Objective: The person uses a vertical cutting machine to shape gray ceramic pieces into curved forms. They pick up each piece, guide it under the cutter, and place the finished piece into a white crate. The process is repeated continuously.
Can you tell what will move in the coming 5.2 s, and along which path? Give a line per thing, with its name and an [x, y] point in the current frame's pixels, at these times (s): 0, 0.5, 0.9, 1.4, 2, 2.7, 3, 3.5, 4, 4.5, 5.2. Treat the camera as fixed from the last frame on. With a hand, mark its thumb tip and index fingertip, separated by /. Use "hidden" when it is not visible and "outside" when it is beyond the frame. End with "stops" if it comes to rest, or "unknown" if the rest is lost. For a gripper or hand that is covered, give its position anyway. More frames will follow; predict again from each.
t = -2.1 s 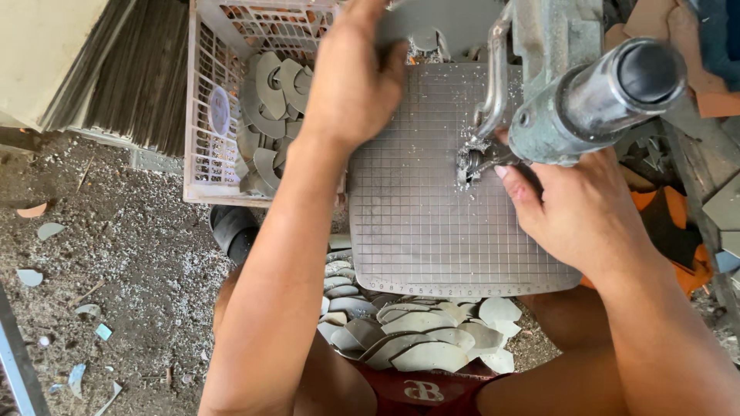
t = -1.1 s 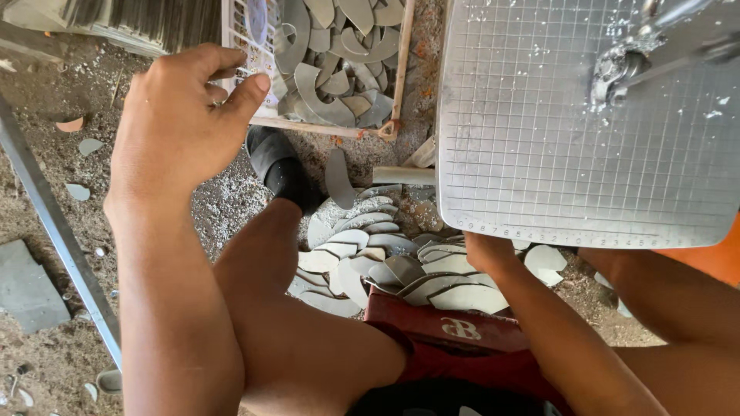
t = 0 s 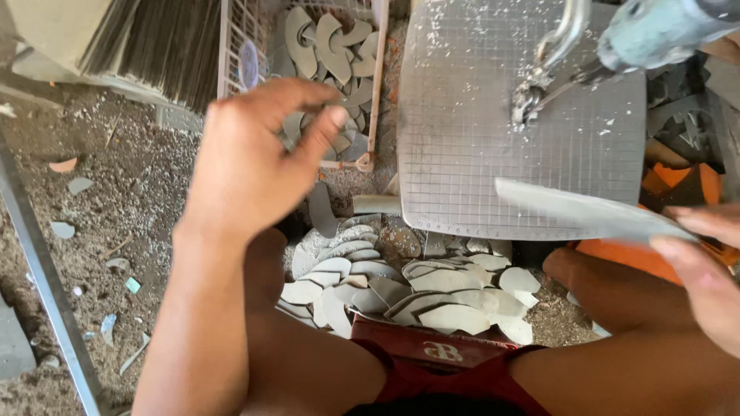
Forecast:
gray curved piece: [590, 213] [559, 147] [557, 141] [558, 140] [550, 141] [548, 134] [550, 132] [548, 133] [534, 143] [535, 136] [540, 131]
left hand: [340, 109]/[334, 94] [504, 216]/[501, 186] [506, 193]/[507, 167] [506, 185]/[506, 159] [479, 157]/[480, 132] [472, 126]/[445, 103] [473, 113]/[444, 85] [478, 98]/[445, 62] [491, 179]/[478, 143] [514, 181]/[495, 125] [521, 163]/[498, 100]
right hand: [652, 243]/[663, 220] [596, 187]/[603, 139] [598, 161]/[596, 105] [599, 152]/[602, 101] [602, 163]/[611, 116] [565, 175]/[595, 131] [557, 174]/[600, 135] [547, 170]/[605, 138] [593, 194]/[591, 156] [588, 196]/[588, 162] [555, 207]/[571, 167]

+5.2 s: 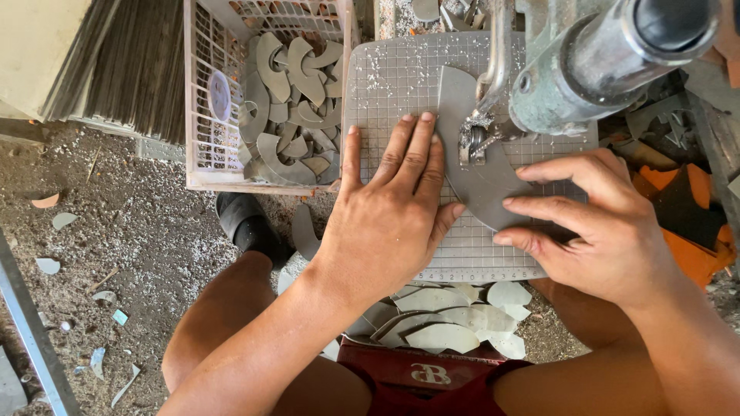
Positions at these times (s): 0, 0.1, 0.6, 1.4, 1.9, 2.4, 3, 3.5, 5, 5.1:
gray curved piece: [476, 171] [475, 169] [478, 167] [477, 151] [468, 143] [468, 131] [466, 124] [466, 116] [464, 97] [464, 97]
left hand: [459, 205]/[432, 142] [459, 202]/[432, 139] [447, 179]/[433, 118] [463, 178]/[437, 156] [488, 223]/[441, 200] [471, 218]/[436, 180] [462, 203]/[434, 164] [452, 191]/[435, 147] [447, 155]/[449, 102] [447, 153]/[454, 102]
right hand: [500, 244]/[510, 205] [494, 245]/[506, 208] [478, 242]/[495, 207] [508, 224]/[512, 182] [510, 213]/[516, 153] [497, 208]/[518, 147] [491, 196]/[521, 149] [485, 191]/[511, 148] [501, 171]/[509, 142] [499, 173]/[507, 144]

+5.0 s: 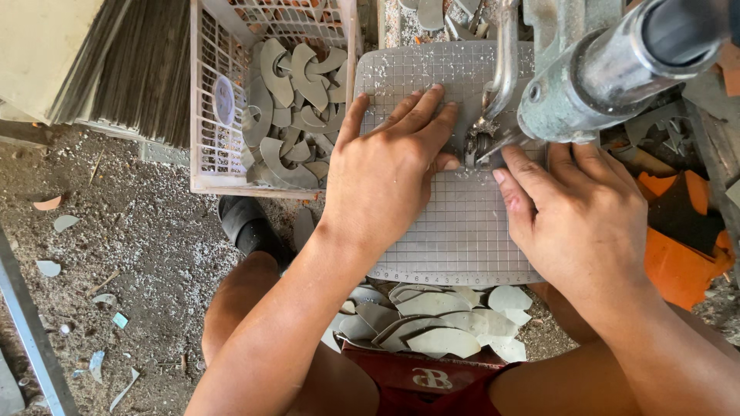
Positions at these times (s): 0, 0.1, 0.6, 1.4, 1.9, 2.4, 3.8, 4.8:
gray curved piece: [465, 104] [465, 104] [450, 74] [257, 113] stops
stained gray curved piece: hidden hidden hidden hidden hidden [352, 316] [455, 175] [469, 171]
left hand: [451, 159]/[453, 108] [451, 157]/[457, 109] [420, 111]/[452, 84] [206, 113]/[187, 113] [173, 144]/[168, 143] [220, 145]/[199, 138] [411, 178]/[417, 140] [427, 183]/[421, 139]
right hand: [503, 175]/[511, 148] [502, 176]/[510, 149] [496, 165]/[505, 148] [631, 117]/[657, 119] [404, 255]/[408, 241] [377, 344]/[385, 328] [494, 237]/[494, 208] [526, 205]/[529, 188]

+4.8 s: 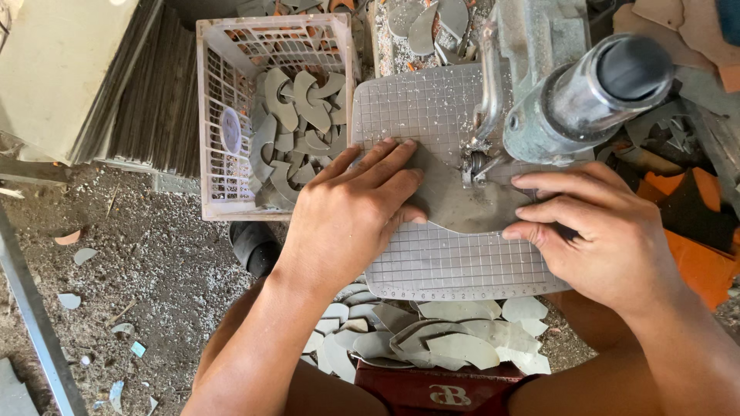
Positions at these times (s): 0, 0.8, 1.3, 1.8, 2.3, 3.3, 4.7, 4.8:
stained gray curved piece: [462, 199] [470, 195] [473, 195] [481, 194] [454, 202] [462, 193] [458, 163] [456, 160]
left hand: [422, 214]/[412, 173] [445, 228]/[415, 200] [459, 228]/[431, 209] [476, 224]/[451, 203] [411, 250]/[412, 217] [447, 263]/[435, 239] [502, 247]/[467, 243] [509, 247]/[473, 238]
right hand: [522, 229]/[524, 212] [530, 188]/[552, 162] [531, 143]/[533, 135] [561, 104]/[570, 111] [490, 234]/[506, 204] [491, 217]/[504, 193] [503, 181]/[503, 164] [504, 180]/[501, 159]

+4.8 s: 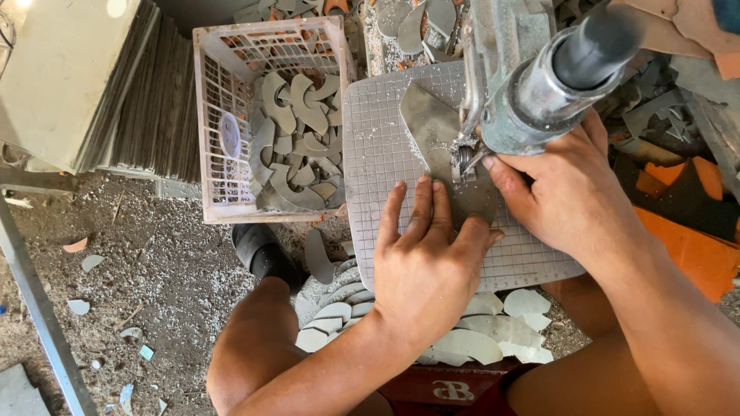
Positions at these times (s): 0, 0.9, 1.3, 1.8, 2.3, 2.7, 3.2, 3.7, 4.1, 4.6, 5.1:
stained gray curved piece: [446, 153] [441, 134] [434, 133] [424, 132] [418, 128] [414, 127] [412, 123] [411, 119] [408, 115] [394, 98] [301, 170]
left hand: [500, 236]/[464, 228] [432, 224]/[430, 178] [428, 219]/[430, 176] [431, 220]/[424, 177] [422, 213]/[422, 174] [413, 214]/[423, 172] [410, 208]/[424, 165] [412, 209]/[424, 163] [412, 205]/[424, 158] [346, 148]/[322, 131] [203, 197]/[195, 202]
right hand: [495, 171]/[491, 151] [466, 229]/[483, 202] [475, 219]/[487, 196] [486, 210]/[492, 196] [489, 198]/[490, 188] [498, 184]/[491, 180] [495, 170]/[491, 159] [496, 169]/[488, 157] [499, 166]/[488, 154] [572, 122]/[594, 83] [457, 278]/[455, 261]

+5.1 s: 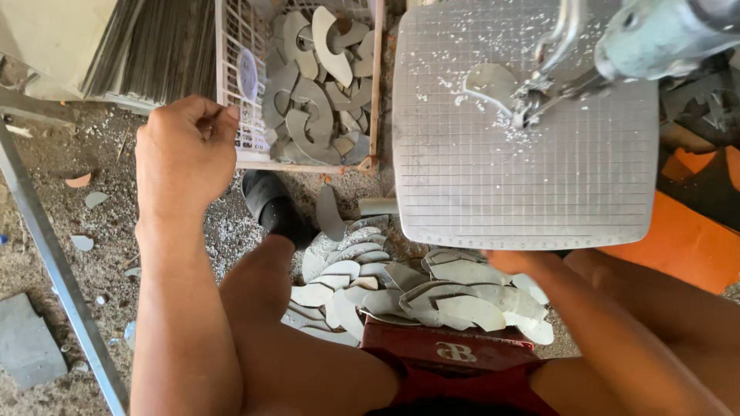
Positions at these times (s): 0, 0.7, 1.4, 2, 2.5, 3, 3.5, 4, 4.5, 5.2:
gray curved piece: hidden [400, 278] [571, 177] [560, 135] [558, 134] [550, 133] [548, 134] [543, 134] [549, 129] [539, 136]
left hand: [234, 112]/[223, 119] [250, 115]/[238, 117] [510, 229]/[501, 195] [517, 188]/[492, 177] [517, 182]/[493, 171] [490, 163]/[467, 147] [483, 146]/[451, 123] [477, 129]/[441, 94] [478, 107]/[440, 62] [507, 175]/[485, 115]
right hand: [474, 245]/[473, 229] [431, 279]/[401, 247] [621, 186]/[627, 126] [609, 146]/[616, 98] [611, 138]/[606, 77] [592, 164]/[618, 112] [588, 169]/[621, 121] [575, 179]/[616, 137] [558, 179]/[616, 143] [614, 186]/[607, 159]

